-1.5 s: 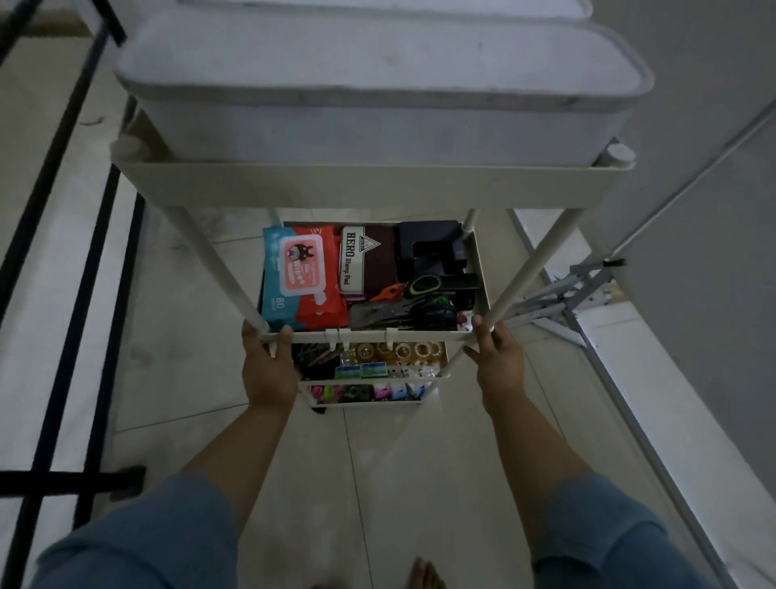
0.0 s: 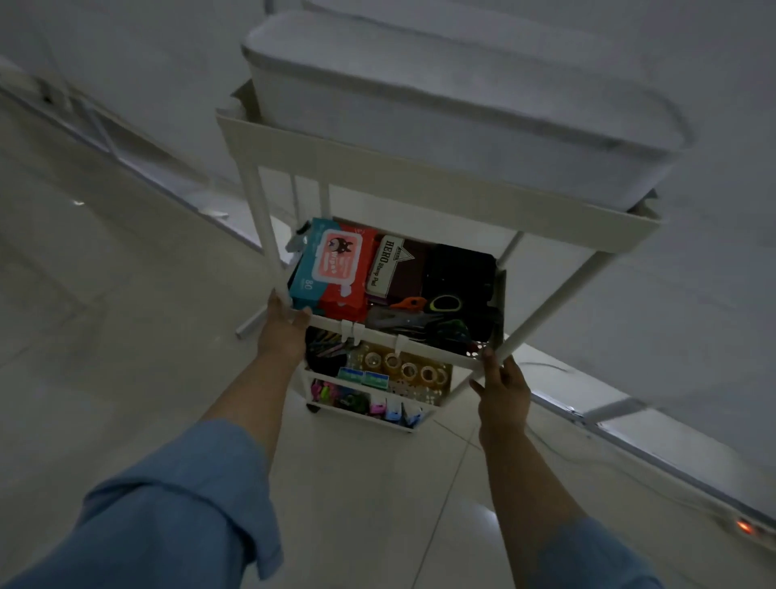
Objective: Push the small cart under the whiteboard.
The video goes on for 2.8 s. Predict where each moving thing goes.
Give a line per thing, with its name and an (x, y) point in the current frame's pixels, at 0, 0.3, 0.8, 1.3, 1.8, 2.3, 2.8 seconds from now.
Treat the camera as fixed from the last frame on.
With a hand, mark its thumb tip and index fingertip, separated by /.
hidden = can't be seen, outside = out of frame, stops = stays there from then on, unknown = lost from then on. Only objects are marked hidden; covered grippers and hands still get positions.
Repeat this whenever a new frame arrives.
white multi-tier rolling cart with supplies: (394, 273) (403, 263) (404, 262) (416, 246) (436, 223) stops
left hand: (303, 304)/(276, 289) (311, 290)/(281, 273) (310, 287)/(300, 283) (327, 264)/(318, 260) (355, 234)/(339, 235) (354, 235)/(345, 220) (356, 234)/(343, 233)
right hand: (486, 350)/(487, 343) (484, 350)/(491, 338) (469, 350)/(491, 351) (475, 331)/(498, 334) (493, 303)/(512, 303) (493, 303)/(514, 300) (493, 299)/(513, 296)

